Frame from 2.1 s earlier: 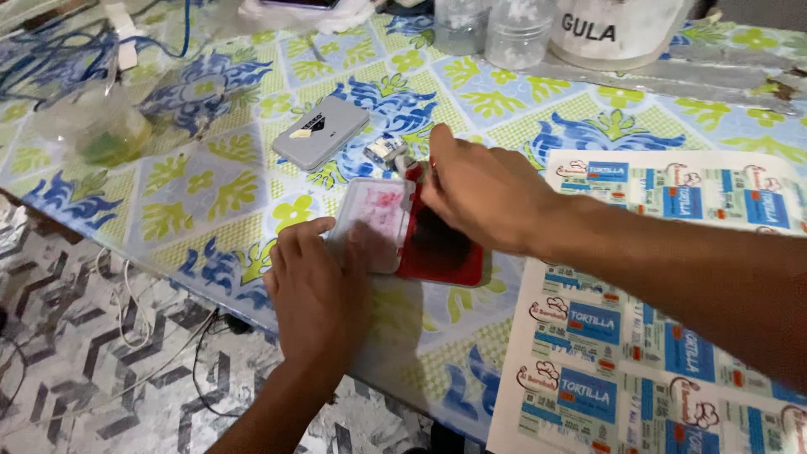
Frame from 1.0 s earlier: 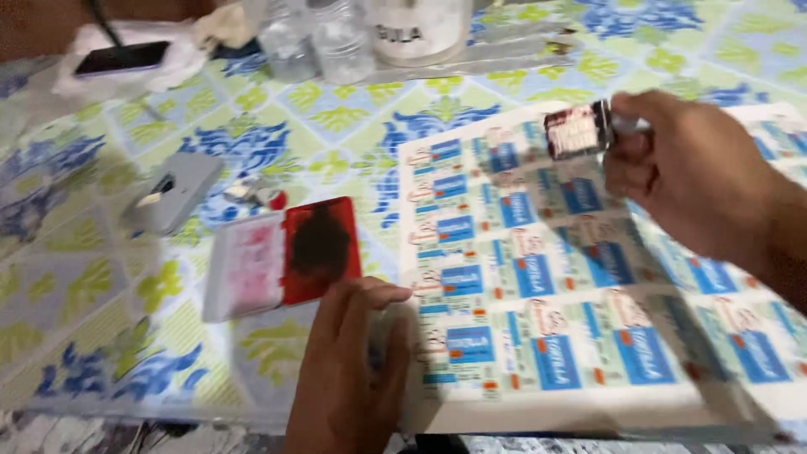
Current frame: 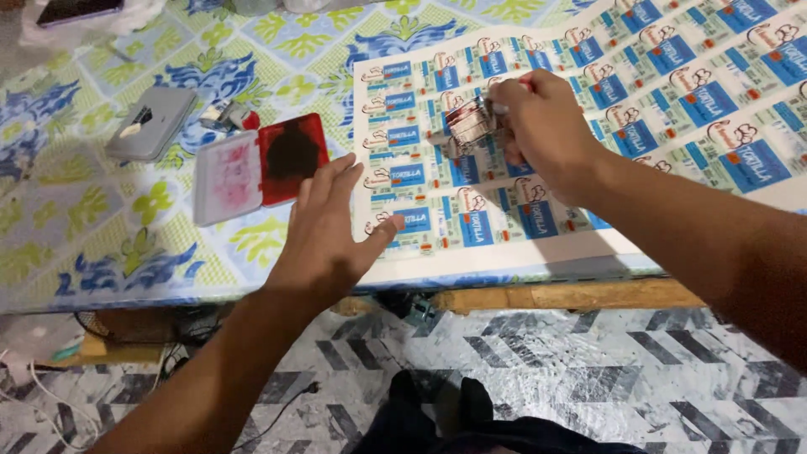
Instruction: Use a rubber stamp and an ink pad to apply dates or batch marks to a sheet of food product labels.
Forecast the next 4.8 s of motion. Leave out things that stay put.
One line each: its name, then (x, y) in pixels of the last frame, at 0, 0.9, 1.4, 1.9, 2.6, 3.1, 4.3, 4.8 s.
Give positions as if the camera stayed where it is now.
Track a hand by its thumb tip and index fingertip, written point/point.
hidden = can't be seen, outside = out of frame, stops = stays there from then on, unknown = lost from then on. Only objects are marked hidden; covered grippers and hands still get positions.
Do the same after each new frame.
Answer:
metal date stamp with red knob: (474, 121) (396, 117) (396, 122) (398, 136) (449, 122) (409, 178) (402, 182) (446, 15)
left hand: (398, 223)/(359, 167) (415, 214)/(379, 173) (413, 215)/(379, 174) (415, 221)/(381, 174) (401, 217)/(379, 167) (409, 226)/(388, 172) (406, 225)/(386, 166) (413, 219)/(384, 164)
right hand: (498, 89)/(496, 101) (390, 117)/(404, 96) (391, 127)/(400, 101) (394, 125)/(409, 106) (443, 98)/(461, 94) (407, 181)/(420, 154) (401, 183)/(417, 161) outside

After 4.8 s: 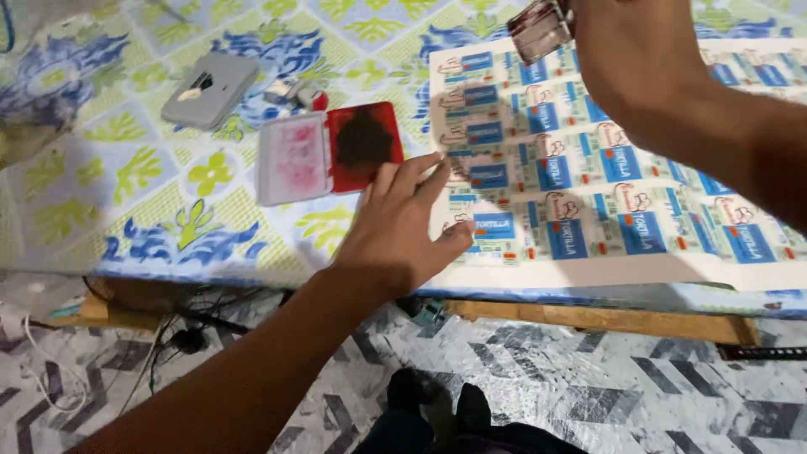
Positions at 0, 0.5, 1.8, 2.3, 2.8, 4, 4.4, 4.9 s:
metal date stamp with red knob: (545, 28) (343, 94) (370, 86) (575, 163) (500, 221) (490, 229) (492, 226) (645, 81)
left hand: (470, 226)/(442, 167) (474, 227)/(442, 167) (455, 226)/(431, 192) (489, 255)/(461, 181) (495, 281)/(454, 182) (484, 273)/(461, 182) (486, 276)/(463, 182) (495, 278)/(461, 176)
right hand: outside/(559, 8) (345, 74)/(373, 86) (364, 70)/(386, 57) (579, 138)/(580, 164) (497, 220)/(520, 212) (482, 239)/(514, 227) (485, 242)/(512, 229) (678, 37)/(677, 65)

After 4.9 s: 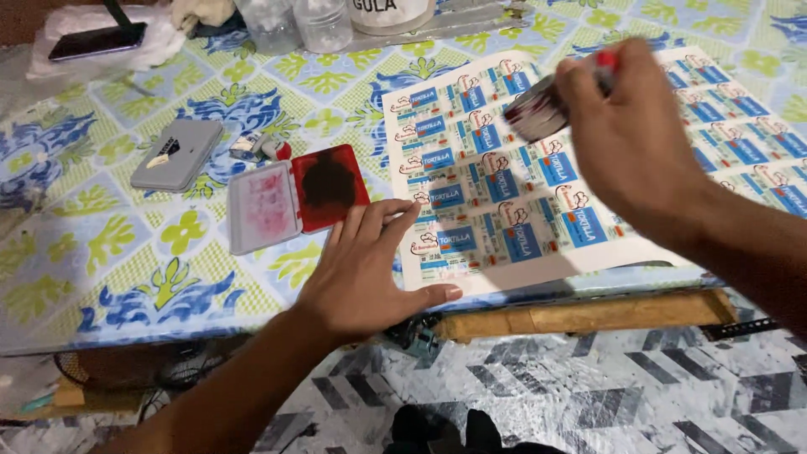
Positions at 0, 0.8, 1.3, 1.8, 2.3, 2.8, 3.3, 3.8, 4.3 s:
metal date stamp with red knob: (550, 103) (304, 139) (294, 152) (348, 145) (737, 108) outside outside outside hidden
sheet of tortilla labels: (593, 164) (593, 164) (593, 164) (593, 164) (593, 164) (579, 212) (569, 173) (536, 136) (539, 152)
left hand: (457, 297)/(413, 204) (462, 290)/(415, 209) (441, 294)/(406, 209) (454, 296)/(418, 213) (469, 268)/(447, 231) (691, 267)/(682, 226) (759, 275)/(706, 178) (640, 30)/(602, 56) (406, 106)/(394, 119)
right hand: (566, 65)/(573, 88) (305, 121)/(320, 99) (299, 146)/(307, 121) (330, 125)/(351, 116) (794, 84)/(766, 107) outside outside outside/(805, 82) (726, 68)/(698, 82)

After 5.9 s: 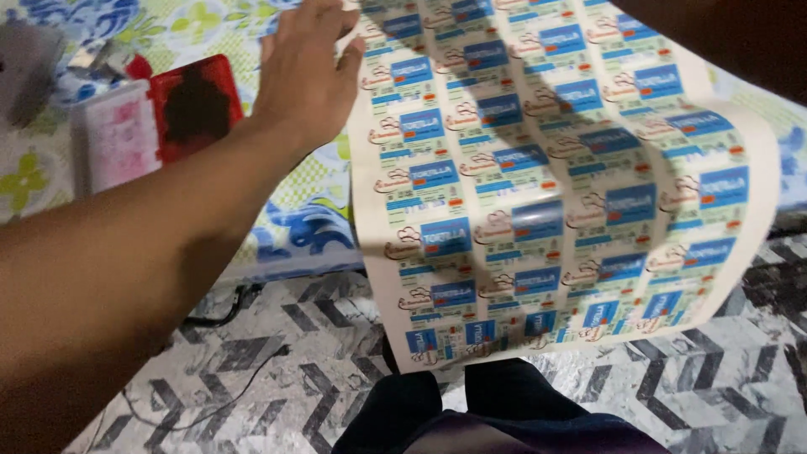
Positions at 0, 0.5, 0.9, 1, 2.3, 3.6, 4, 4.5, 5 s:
metal date stamp with red knob: hidden hidden hidden outside (379, 10) outside outside (448, 30) (441, 39)
left hand: (357, 47)/(355, 21) (374, 58)/(363, 26) (372, 71)/(356, 28) (369, 74)/(353, 28) (377, 92)/(359, 57) (366, 91)/(354, 47) (370, 128)/(349, 84) (368, 132)/(350, 86) (367, 134)/(349, 88)

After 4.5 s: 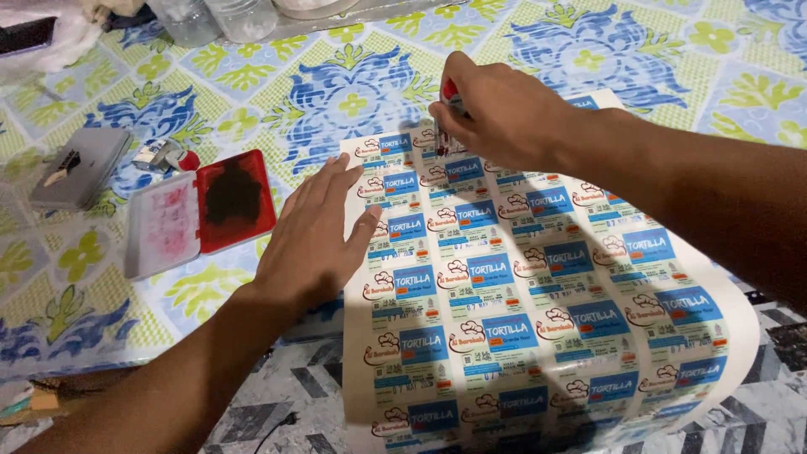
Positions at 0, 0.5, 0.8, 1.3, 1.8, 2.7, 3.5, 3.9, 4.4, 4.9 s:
metal date stamp with red knob: (445, 124) (439, 130) (440, 141) (439, 145) (455, 8) (159, 156) (161, 222) (213, 207) (392, 70) (602, 88)
left hand: (373, 215)/(357, 172) (372, 217)/(356, 173) (371, 217)/(355, 173) (371, 218)/(356, 174) (376, 227)/(358, 182) (361, 214)/(337, 171) (364, 214)/(358, 197) (364, 217)/(344, 188) (365, 216)/(346, 176) (478, 191)/(471, 149)
right hand: (438, 117)/(453, 102) (431, 124)/(446, 109) (435, 130)/(449, 114) (434, 130)/(449, 114) (458, 15)/(468, 35) (167, 154)/(172, 123) (149, 195)/(185, 216) (195, 177)/(214, 166) (418, 42)/(408, 63) (637, 68)/(634, 85)

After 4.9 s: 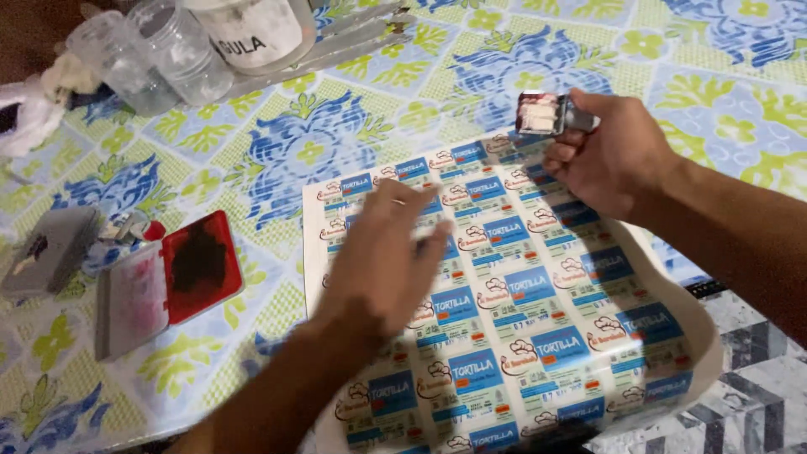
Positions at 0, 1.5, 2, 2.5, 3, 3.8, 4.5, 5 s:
metal date stamp with red knob: (550, 115) (464, 173) (464, 172) (522, 80) (529, 113) (156, 238) (139, 284) (167, 258)
left hand: (440, 231)/(431, 189) (476, 240)/(461, 208) (480, 247)/(465, 212) (479, 247)/(469, 204) (456, 244)/(452, 206) (344, 278)/(315, 245) (342, 272)/(333, 264) (352, 260)/(323, 241)
right hand: (580, 94)/(579, 110) (462, 160)/(477, 152) (460, 154)/(476, 141) (523, 50)/(544, 58) (534, 73)/(546, 97) (142, 225)/(141, 206) (132, 272)/(147, 257) (155, 233)/(173, 217)

